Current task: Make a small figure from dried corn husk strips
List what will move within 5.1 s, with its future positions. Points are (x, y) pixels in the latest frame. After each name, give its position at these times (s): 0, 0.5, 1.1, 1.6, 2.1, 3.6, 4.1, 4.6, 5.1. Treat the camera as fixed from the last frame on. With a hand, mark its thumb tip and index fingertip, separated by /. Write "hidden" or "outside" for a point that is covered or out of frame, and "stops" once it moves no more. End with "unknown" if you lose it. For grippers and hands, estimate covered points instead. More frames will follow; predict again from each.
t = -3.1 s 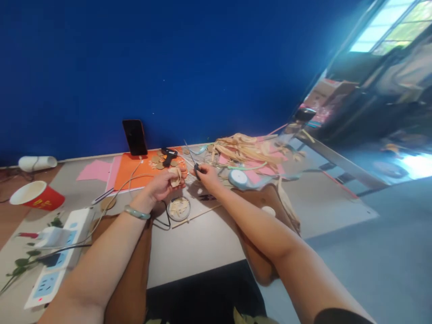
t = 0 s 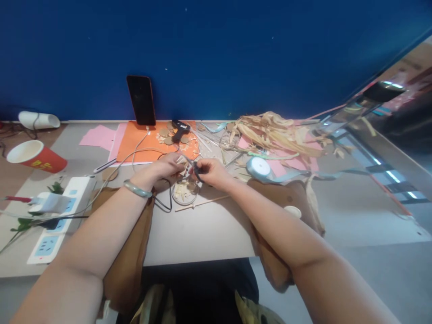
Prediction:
black-handled scissors: (193, 167) (216, 166) (216, 161) (223, 140) (208, 158) (211, 154) (210, 156) (209, 157) (211, 154)
bunch of short corn husk pieces: hidden (188, 167) (189, 173) (190, 170) (194, 165) (198, 166) (198, 169) (198, 167) (199, 163)
small round dish with husk pieces: (184, 193) (184, 193) (187, 202) stops
right hand: (191, 176)/(199, 174) (225, 176)/(224, 169) (224, 169)/(222, 162) (217, 154)/(225, 149) (200, 169)/(209, 169) (204, 164)/(210, 164) (201, 166)/(207, 166) (202, 168)/(208, 166) (205, 163)/(209, 167)

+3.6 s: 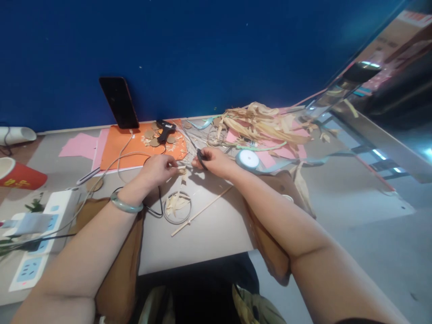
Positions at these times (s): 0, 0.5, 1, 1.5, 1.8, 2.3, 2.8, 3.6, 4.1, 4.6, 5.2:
black-handled scissors: (197, 152) (196, 155) (195, 155) (197, 152) (196, 152) (203, 136) (205, 134) (208, 135) (207, 135) (206, 137) (206, 139)
bunch of short corn husk pieces: (186, 166) (185, 169) (185, 167) (186, 163) (185, 163) (196, 154) (197, 150) stops
left hand: (180, 170)/(176, 169) (179, 172)/(179, 172) (181, 172)/(178, 170) (179, 170)/(175, 168) (179, 166)/(176, 162) (189, 184)/(190, 171) (181, 172)/(184, 167) (183, 165)/(183, 166) (178, 175)/(182, 165) (182, 171)/(178, 166) (176, 169)/(178, 166)
right hand: (191, 163)/(197, 162) (187, 166)/(194, 165) (189, 168)/(195, 165) (191, 162)/(197, 166) (188, 163)/(195, 167) (199, 150)/(200, 155) stops

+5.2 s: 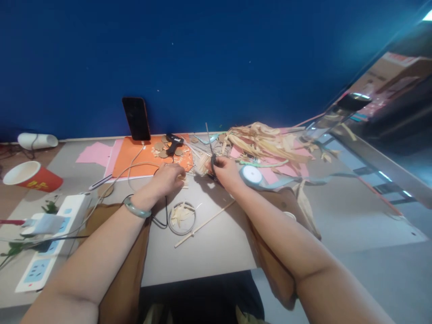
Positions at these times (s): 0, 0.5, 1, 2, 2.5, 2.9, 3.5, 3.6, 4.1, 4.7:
black-handled scissors: (212, 154) (211, 153) (210, 154) (207, 158) (205, 161) (204, 162) (204, 161) (205, 161) (203, 164) (198, 171)
bunch of short corn husk pieces: (203, 164) (202, 163) (202, 164) (191, 166) (193, 170) (190, 172) (190, 171) (190, 171) (169, 156) (170, 159)
left hand: (182, 180)/(184, 177) (183, 181)/(183, 179) (181, 180)/(184, 172) (198, 173)/(197, 168) (199, 177)/(197, 170) (196, 172)/(195, 173) (197, 174)/(194, 172) (198, 174)/(196, 174) (178, 154)/(174, 156) (178, 155)/(175, 160)
right hand: (206, 164)/(208, 167) (205, 164)/(208, 167) (206, 164)/(208, 168) (197, 170)/(201, 172) (197, 172)/(204, 173) (197, 173)/(202, 175) (198, 173)/(203, 174) (198, 173)/(203, 174) (201, 179)/(209, 175) (200, 187)/(214, 183)

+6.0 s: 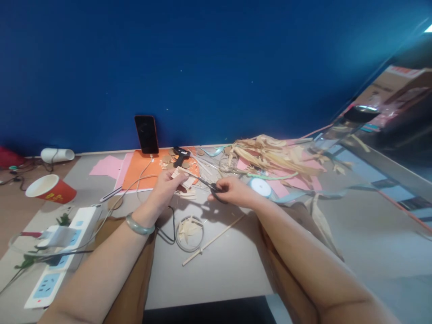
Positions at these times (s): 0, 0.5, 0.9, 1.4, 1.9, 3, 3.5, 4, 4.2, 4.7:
black-handled scissors: (206, 183) (207, 184) (208, 185) (207, 187) (208, 189) (210, 196) (211, 188) (212, 184) (212, 184) (210, 181)
bunch of short corn husk pieces: (181, 176) (186, 181) (189, 184) (190, 187) (192, 190) (195, 199) (187, 190) (190, 195) (191, 196) (193, 197)
left hand: (190, 174)/(188, 178) (195, 177)/(191, 181) (198, 180)/(195, 185) (200, 183)/(196, 188) (200, 187)/(198, 190) (200, 198)/(199, 199) (194, 189)/(191, 193) (192, 201)/(190, 202) (186, 194)/(183, 197) (200, 195)/(199, 198)
right hand: (208, 197)/(223, 197) (208, 198)/(222, 197) (209, 199)/(223, 197) (210, 201)/(223, 199) (211, 203)/(226, 200) (215, 207)/(230, 206) (213, 198)/(229, 201) (216, 191)/(226, 195) (217, 192)/(225, 195) (215, 188)/(226, 192)

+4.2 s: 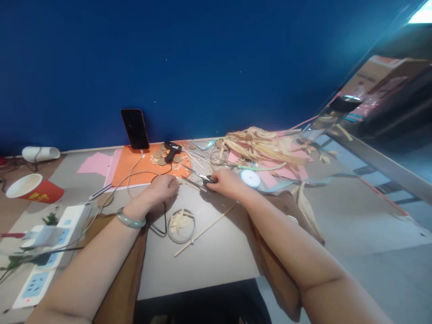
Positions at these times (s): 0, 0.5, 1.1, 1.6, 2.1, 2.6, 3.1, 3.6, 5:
bunch of short corn husk pieces: (181, 189) (184, 190) (169, 169) (173, 171) (175, 172) (175, 172) (176, 174) (177, 176) (182, 182)
left hand: (177, 187)/(175, 191) (190, 188)/(190, 191) (178, 169)/(174, 167) (181, 171)/(180, 170) (182, 172)/(180, 170) (182, 172)/(180, 171) (181, 172)/(179, 171) (182, 173)/(179, 174) (189, 180)/(186, 181)
right hand: (208, 184)/(216, 187) (206, 181)/(216, 184) (201, 191)/(214, 186) stops

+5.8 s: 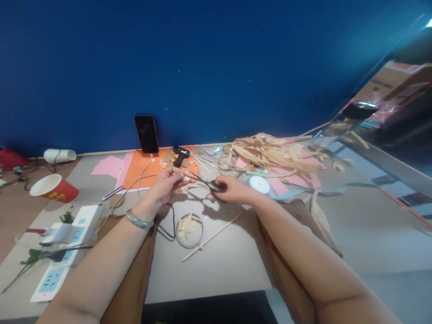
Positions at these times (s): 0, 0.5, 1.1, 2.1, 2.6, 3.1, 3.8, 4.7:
bunch of short corn husk pieces: (182, 176) (184, 177) (185, 178) (189, 181) (191, 184) (193, 184) (186, 177) (185, 173)
left hand: (188, 175)/(180, 176) (190, 177)/(187, 175) (192, 178)/(186, 177) (192, 179)/(187, 181) (195, 181)/(190, 183) (196, 182)/(192, 184) (192, 177)/(188, 177) (188, 173)/(180, 172)

